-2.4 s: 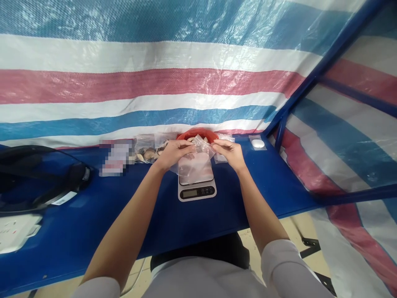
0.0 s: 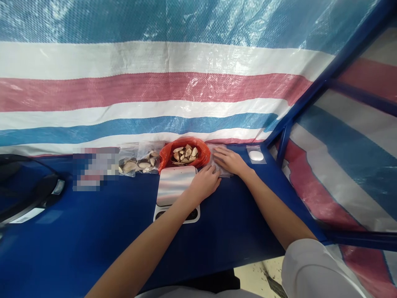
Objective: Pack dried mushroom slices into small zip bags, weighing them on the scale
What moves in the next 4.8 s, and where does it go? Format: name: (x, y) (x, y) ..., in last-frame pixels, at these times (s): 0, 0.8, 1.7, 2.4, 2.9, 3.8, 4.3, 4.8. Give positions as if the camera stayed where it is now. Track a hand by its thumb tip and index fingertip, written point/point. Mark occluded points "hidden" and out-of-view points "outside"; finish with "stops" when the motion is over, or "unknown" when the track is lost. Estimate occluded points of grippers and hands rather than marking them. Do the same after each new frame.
left hand: (220, 178)/(219, 175) (221, 180)/(219, 171) (184, 177)/(186, 170) (157, 191)/(159, 177) (157, 191)/(159, 177) (149, 184)/(153, 175) (152, 171)/(160, 157) (151, 166)/(157, 158)
right hand: (216, 159)/(211, 155) (212, 156)/(207, 152) (212, 177)/(208, 172) (206, 186)/(203, 176) (206, 186)/(203, 176) (205, 184)/(201, 175) stops

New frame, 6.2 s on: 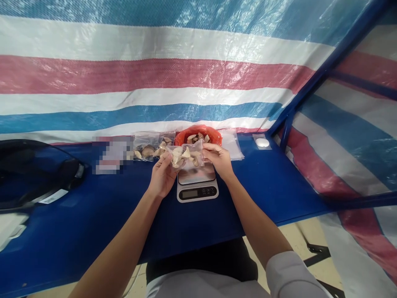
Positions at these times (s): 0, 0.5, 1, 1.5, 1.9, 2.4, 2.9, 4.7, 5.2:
left hand: (173, 154)/(174, 152) (166, 156)/(162, 152) (191, 150)/(191, 151) (190, 140)/(187, 150) (191, 142)/(188, 148) (186, 144)/(182, 150) (189, 145)/(183, 153) (189, 153)/(187, 144) (189, 152)/(184, 148)
right hand: (201, 150)/(201, 146) (201, 152)/(202, 148) (192, 149)/(191, 141) (189, 145)/(186, 139) (186, 148)/(187, 150) (192, 145)/(194, 146) (189, 149)/(188, 150) (179, 146)/(187, 152) (183, 141)/(182, 146)

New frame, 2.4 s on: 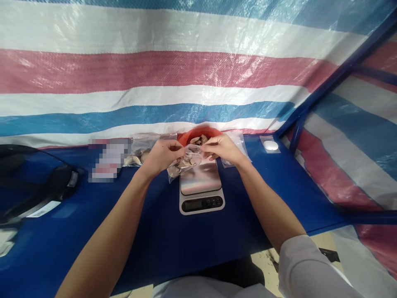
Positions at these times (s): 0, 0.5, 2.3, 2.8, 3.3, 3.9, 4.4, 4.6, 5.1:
clear zip bag for mushroom slices: (186, 161) (187, 163) (183, 163) (184, 159) (194, 144) (200, 132) (195, 132) (193, 132) (197, 126)
left hand: (190, 150)/(186, 156) (193, 150)/(187, 159) (193, 159)/(191, 148) (194, 158)/(187, 153) unknown
right hand: (197, 151)/(198, 152) (194, 156)/(193, 157) (182, 152)/(191, 158) (187, 146)/(186, 152) (202, 134)/(200, 134) (215, 125)/(213, 125) (208, 132)/(205, 133) (206, 132)/(202, 133) (211, 129)/(210, 130)

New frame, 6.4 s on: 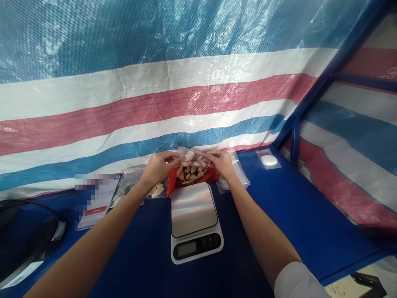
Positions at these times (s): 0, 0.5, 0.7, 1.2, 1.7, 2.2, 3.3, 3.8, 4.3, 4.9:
clear zip bag for mushroom slices: (191, 157) (189, 151) (188, 148) (191, 149) (193, 150) (194, 149) (192, 150) (191, 151) stops
left hand: (184, 157)/(181, 158) (178, 145)/(178, 148) (182, 141)/(180, 144) (185, 142)/(182, 145) (190, 140)/(186, 145) (194, 139)/(190, 144) (189, 139)/(186, 143) stops

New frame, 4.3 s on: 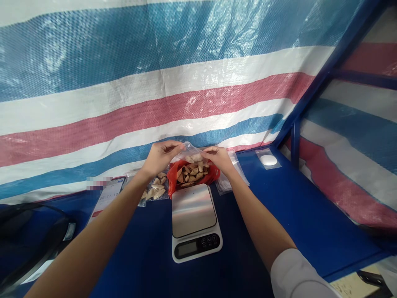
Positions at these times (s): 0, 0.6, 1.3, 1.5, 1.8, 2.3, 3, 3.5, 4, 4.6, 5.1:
left hand: (187, 146)/(185, 148) (186, 146)/(185, 148) (179, 142)/(178, 143) (179, 143)/(179, 144) (178, 141)/(177, 143) (178, 143)/(178, 145) (176, 141)/(175, 144) (179, 137)/(179, 140) (182, 137)/(181, 141) (183, 137)/(182, 140) (175, 138)/(176, 142)

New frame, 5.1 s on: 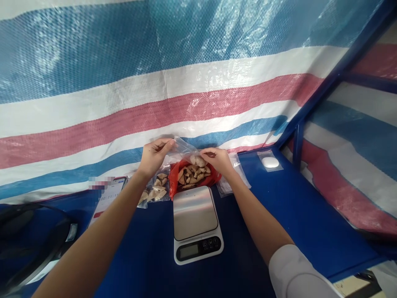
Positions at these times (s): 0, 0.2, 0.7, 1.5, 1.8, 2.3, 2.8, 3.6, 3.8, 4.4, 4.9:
clear zip bag for mushroom slices: (187, 152) (186, 150) (180, 155) (182, 151) (180, 152) (177, 152) (181, 154) (178, 157) (180, 158) (183, 158) (183, 156)
left hand: (177, 141)/(177, 144) (175, 140)/(176, 144) (173, 145)/(173, 147) (174, 143)/(174, 146) (171, 144)/(171, 148) (166, 144)/(169, 149) (167, 152)/(168, 153) (163, 155)/(165, 158) (167, 157)/(169, 160) (171, 156)/(173, 159) (170, 154)/(172, 156)

